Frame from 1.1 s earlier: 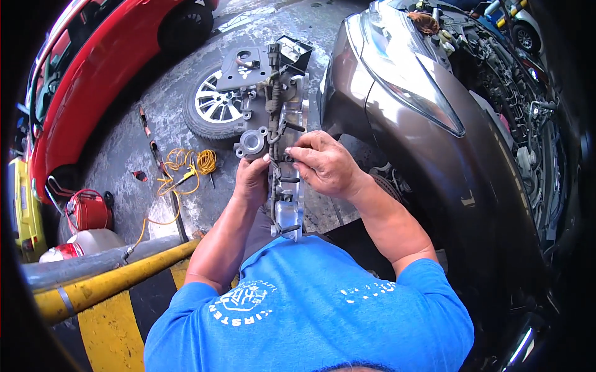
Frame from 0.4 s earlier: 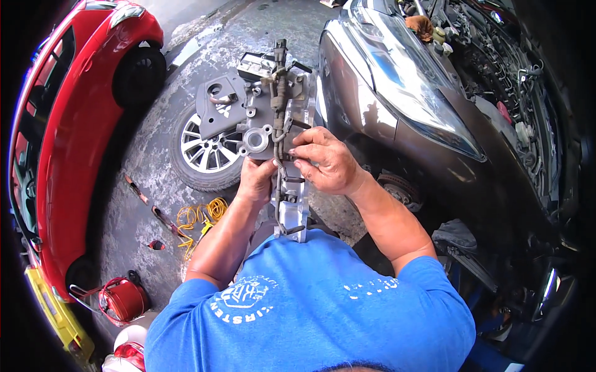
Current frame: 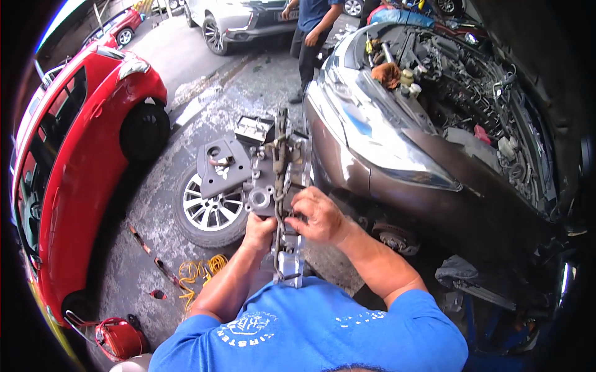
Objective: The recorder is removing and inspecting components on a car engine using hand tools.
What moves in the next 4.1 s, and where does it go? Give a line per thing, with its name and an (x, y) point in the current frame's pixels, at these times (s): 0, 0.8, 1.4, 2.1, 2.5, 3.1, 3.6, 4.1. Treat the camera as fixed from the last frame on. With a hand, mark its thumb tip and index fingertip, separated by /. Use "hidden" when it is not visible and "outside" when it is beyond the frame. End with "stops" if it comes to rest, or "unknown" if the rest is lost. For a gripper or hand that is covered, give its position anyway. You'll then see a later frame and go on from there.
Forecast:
metal intake manifold with wiring harness: (280, 195) (281, 175) (278, 177) (286, 177) (294, 174) (307, 179) stops
left hand: (281, 217)/(281, 200) (282, 198)/(281, 182) (278, 196)/(278, 182) (288, 198)/(287, 181) (290, 197)/(290, 182) (289, 188)/(297, 181) (291, 195)/(299, 182) (301, 204)/(304, 184)
right hand: (291, 220)/(299, 213) (290, 203)/(290, 190) (286, 198)/(287, 190) (291, 200)/(295, 192) (295, 201)/(301, 194) (299, 208)/(308, 204) (302, 209)/(309, 207) (347, 199)/(357, 187)

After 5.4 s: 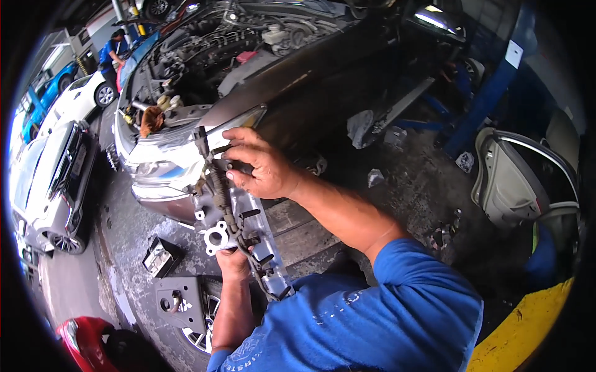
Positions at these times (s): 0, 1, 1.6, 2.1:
metal intake manifold with wiring harness: (233, 219) (390, 176) (371, 196) (375, 195)
left hand: (254, 245)/(237, 224) (392, 181)/(387, 175) (374, 198)/(369, 197) (378, 197)/(370, 195)
right hand: (234, 170)/(231, 159) (403, 157)/(408, 155) (384, 135)/(385, 133) (383, 129)/(383, 130)

